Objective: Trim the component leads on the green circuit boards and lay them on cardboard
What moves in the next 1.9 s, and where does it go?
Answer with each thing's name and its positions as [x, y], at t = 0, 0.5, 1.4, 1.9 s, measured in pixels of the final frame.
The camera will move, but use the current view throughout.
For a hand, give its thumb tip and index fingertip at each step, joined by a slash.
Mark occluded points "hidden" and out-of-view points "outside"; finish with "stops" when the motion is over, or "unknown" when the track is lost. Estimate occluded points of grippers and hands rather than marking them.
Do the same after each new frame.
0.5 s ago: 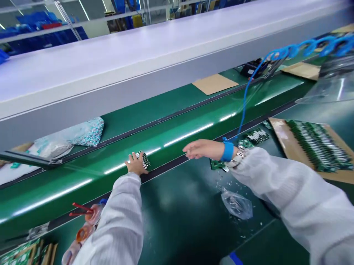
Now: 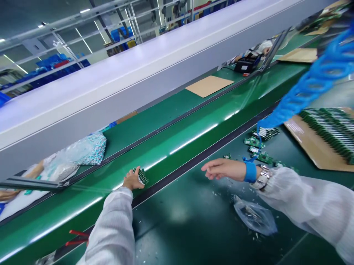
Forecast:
small stack of green circuit boards: [142, 177] [143, 175] [146, 172] [169, 169]
right hand: [205, 172]/[202, 171] [261, 208]/[250, 204] [262, 164]/[255, 165] [276, 165]/[268, 165]

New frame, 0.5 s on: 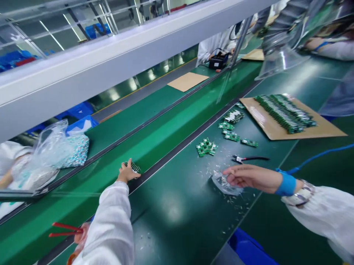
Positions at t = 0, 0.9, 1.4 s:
small stack of green circuit boards: [131, 170] [133, 166] [155, 159]
right hand: [228, 171]/[222, 172] [228, 139]/[224, 141] [237, 137]/[233, 139]

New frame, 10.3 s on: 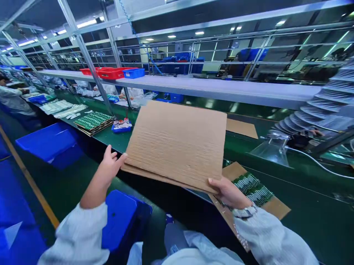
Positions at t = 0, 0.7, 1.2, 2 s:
plain brown cardboard sheets: [177, 146] [147, 120] [141, 135] [137, 123]
left hand: [120, 152]/[117, 147] [126, 130]/[127, 131] [128, 137]/[127, 136] [117, 130]/[120, 126]
right hand: [209, 180]/[202, 174] [172, 133]/[172, 134] [159, 140]/[160, 137] [155, 129]/[157, 126]

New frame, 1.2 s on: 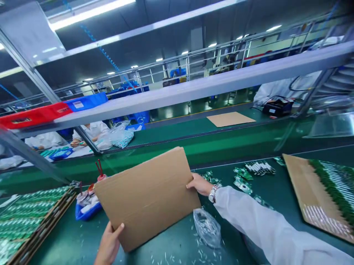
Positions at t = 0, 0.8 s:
plain brown cardboard sheets: [148, 197] [138, 182]
left hand: [125, 221]/[121, 217] [92, 229]/[95, 211]
right hand: [185, 186]/[182, 180] [182, 174]/[181, 166]

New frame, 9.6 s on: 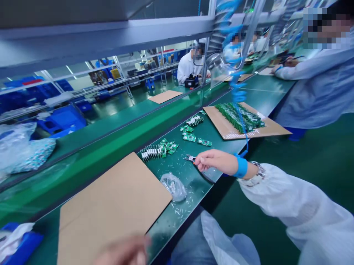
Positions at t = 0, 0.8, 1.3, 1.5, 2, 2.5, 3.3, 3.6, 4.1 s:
left hand: [139, 192]/[137, 188] [151, 153]/[145, 149] [152, 151]/[145, 147] [152, 151]/[145, 146] [155, 149]/[145, 143] [157, 152]/[148, 146] [158, 154]/[150, 147] [155, 153]/[146, 148] [155, 154]/[146, 146]
right hand: [196, 159]/[195, 164] [202, 158]/[200, 162] [204, 165]/[201, 168] [204, 167]/[201, 171] [205, 167]/[201, 172] [205, 168]/[201, 174] [208, 169]/[203, 175] [207, 170]/[202, 176] [205, 168]/[202, 171]

